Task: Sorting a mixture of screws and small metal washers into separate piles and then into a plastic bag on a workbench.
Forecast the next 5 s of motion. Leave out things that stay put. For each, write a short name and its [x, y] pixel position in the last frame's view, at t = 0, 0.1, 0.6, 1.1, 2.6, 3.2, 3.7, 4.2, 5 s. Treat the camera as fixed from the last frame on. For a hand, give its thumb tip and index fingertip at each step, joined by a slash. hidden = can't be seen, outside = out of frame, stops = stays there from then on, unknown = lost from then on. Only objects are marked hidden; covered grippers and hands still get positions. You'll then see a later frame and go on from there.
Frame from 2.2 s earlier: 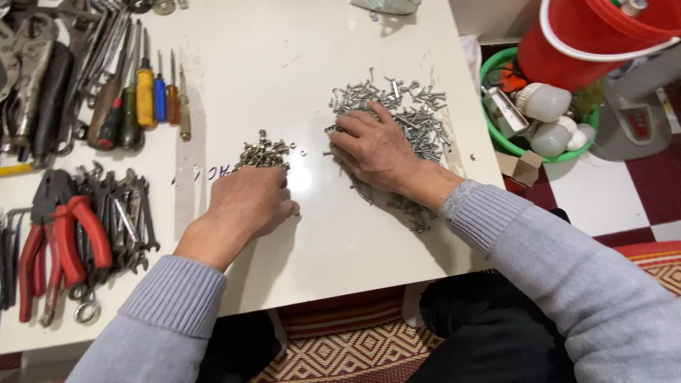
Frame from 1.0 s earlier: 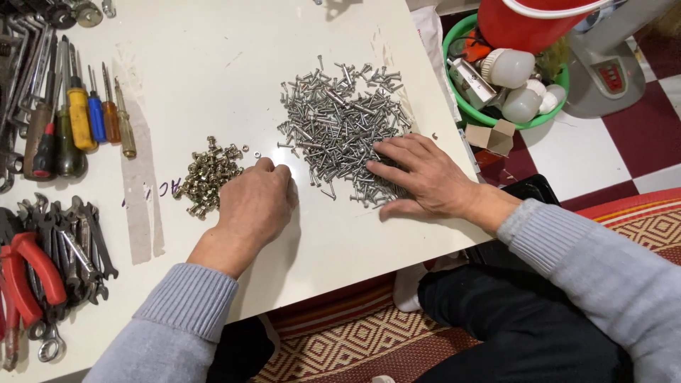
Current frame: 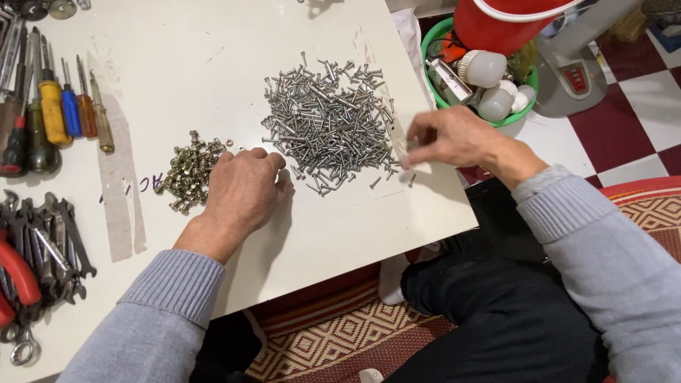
clear plastic bag: hidden hidden hidden hidden [488, 170] [488, 170] [482, 176] [483, 178] [465, 179]
black tray: [502, 218] [502, 218] [502, 218] [502, 218] [520, 223] [545, 260] [545, 268] stops
white and black patterned cloth: hidden hidden hidden hidden hidden [449, 219] [449, 219] [449, 219] [484, 207]
left hand: [281, 185]/[280, 169] [280, 184]/[279, 171] [286, 187]/[274, 172] [304, 192]/[291, 179] [317, 219]/[319, 213] [315, 219]/[322, 211] [312, 222]/[314, 212] [313, 223]/[317, 210] [314, 229]/[316, 219]
right hand: [403, 164]/[412, 146] [411, 192]/[418, 169] [415, 137]/[425, 141] [507, 184]/[502, 191] [451, 186]/[462, 173] [475, 221]/[487, 222] [470, 223]/[471, 209] [484, 206]/[486, 204] [493, 212]/[506, 202]

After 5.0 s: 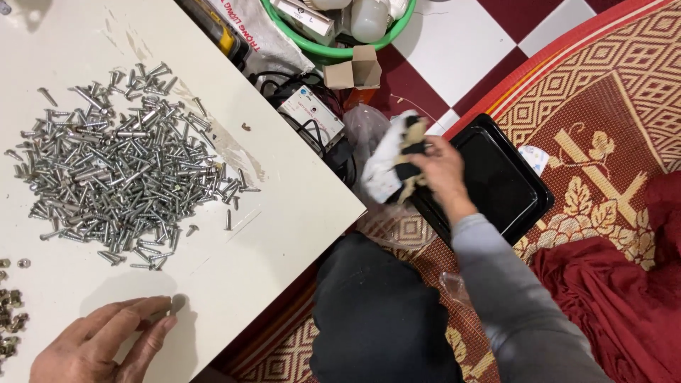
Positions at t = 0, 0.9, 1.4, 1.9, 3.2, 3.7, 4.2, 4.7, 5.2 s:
clear plastic bag: [365, 133] [378, 145] [410, 147] [468, 118] [459, 123] [452, 129] [463, 142] [476, 157] [91, 183]
white and black patterned cloth: [396, 157] [454, 166] stops
left hand: [168, 320]/[166, 305] [166, 325]/[167, 304] [172, 321]/[171, 297] [173, 322]/[174, 296] [181, 326]/[181, 312] [150, 308]/[143, 284] [185, 303]/[175, 272] [182, 349]/[179, 312] outside
right hand: [406, 159]/[418, 139] [393, 181]/[387, 197] [435, 186]/[436, 177] [482, 135]/[496, 125] [483, 176]/[481, 145] [544, 122]/[554, 117] unknown

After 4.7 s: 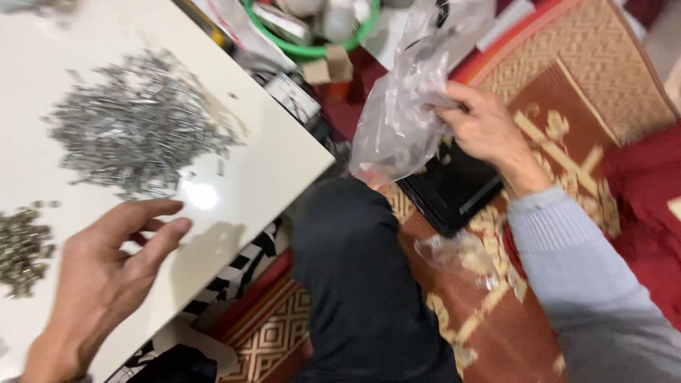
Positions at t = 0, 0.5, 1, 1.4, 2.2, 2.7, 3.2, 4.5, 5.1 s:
clear plastic bag: [415, 96] [73, 65] outside outside outside outside outside [34, 203] [49, 178]
left hand: [183, 228]/[180, 208] outside outside outside outside outside outside outside [12, 237]/outside
right hand: [437, 109]/[418, 96] [206, 43]/[167, 5] [9, 100]/outside outside outside outside outside [96, 200]/[67, 134] [6, 153]/outside

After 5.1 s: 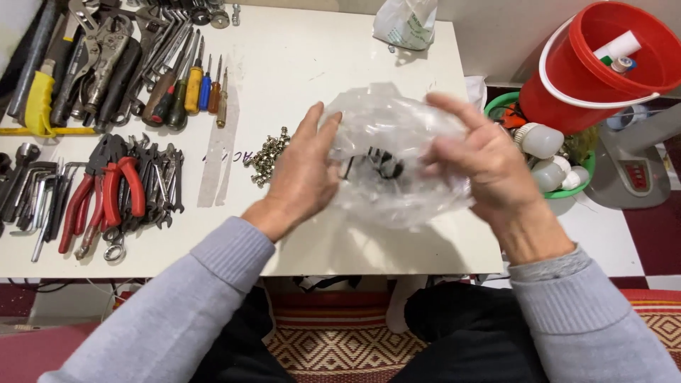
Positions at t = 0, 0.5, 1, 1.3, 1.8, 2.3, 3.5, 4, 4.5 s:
clear plastic bag: [392, 157] [382, 154] [398, 158] [377, 168] [365, 172] [367, 164] [361, 205] [370, 190] [359, 170]
left hand: [328, 164]/[337, 111] [323, 136]/[312, 103] [338, 189]/[332, 142] [312, 146]/[304, 153] [319, 157]/[307, 172] [317, 174]/[307, 176] [320, 181]/[320, 166] [316, 174]/[320, 149] [304, 152]/[308, 133]
right hand: [433, 147]/[429, 98] [430, 174]/[414, 125] [448, 154]/[437, 111] [424, 163]/[426, 122] [385, 165]/[374, 155] [358, 213]/[347, 148] [330, 249]/[318, 206] [349, 237]/[329, 177] [344, 190]/[338, 179]

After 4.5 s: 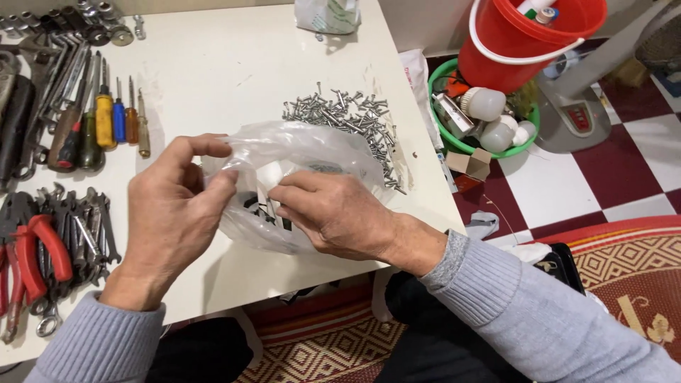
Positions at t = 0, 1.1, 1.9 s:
clear plastic bag: [293, 181] [390, 100] [440, 87]
pile of brass nuts and washers: [156, 199] [156, 199] [217, 172]
left hand: [227, 173]/[227, 152] [208, 143]/[204, 131] [247, 182]/[216, 148]
right hand: [279, 207]/[270, 195] [437, 48]/[439, 38] [490, 60]/[480, 61]

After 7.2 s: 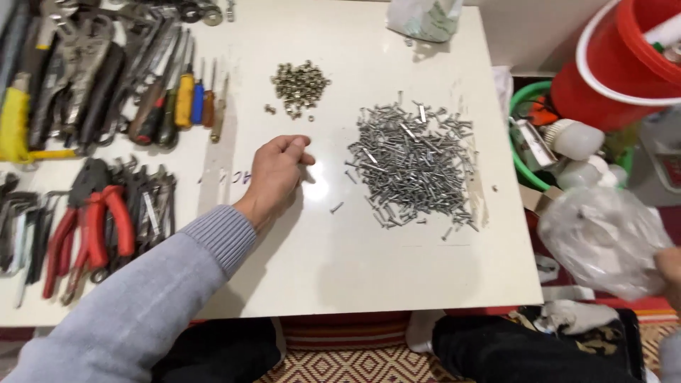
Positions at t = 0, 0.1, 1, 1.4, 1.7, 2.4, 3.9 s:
clear plastic bag: hidden [596, 243] [553, 175] [546, 159] stops
left hand: [302, 140]/[311, 141] [297, 141]/[313, 152] [339, 162]/[339, 156] [360, 154]/[360, 149] [381, 223]/[390, 223] [333, 166]/[346, 177] [347, 170]/[359, 184]

